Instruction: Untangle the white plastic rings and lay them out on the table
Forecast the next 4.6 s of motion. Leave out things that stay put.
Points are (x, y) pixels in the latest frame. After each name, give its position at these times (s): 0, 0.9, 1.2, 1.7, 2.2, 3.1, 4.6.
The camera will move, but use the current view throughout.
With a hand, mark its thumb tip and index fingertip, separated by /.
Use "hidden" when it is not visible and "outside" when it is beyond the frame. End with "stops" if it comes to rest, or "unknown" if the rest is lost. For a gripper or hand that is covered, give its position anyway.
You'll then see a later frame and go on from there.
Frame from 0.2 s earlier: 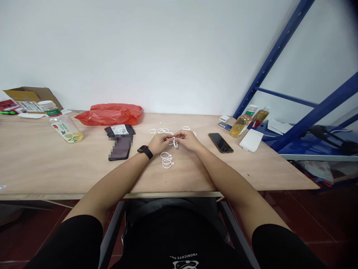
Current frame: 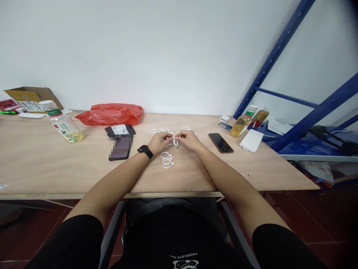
white plastic ring: (176, 142) (173, 141) (173, 141) (173, 142) (169, 147) (172, 160) (171, 158)
white plastic ring: hidden hidden hidden hidden hidden (191, 135) (172, 144)
left hand: (174, 138)/(174, 138) (174, 139)/(173, 140) (175, 140)/(173, 141) (174, 140)/(172, 142) (170, 146)/(170, 147) (179, 158)/(177, 154) (173, 140)/(173, 142)
right hand: (175, 139)/(175, 137) (174, 139)/(174, 139) (175, 139)/(174, 140) (175, 140)/(174, 141) (184, 132)/(183, 133) (193, 136)/(193, 133) (173, 141)/(174, 139)

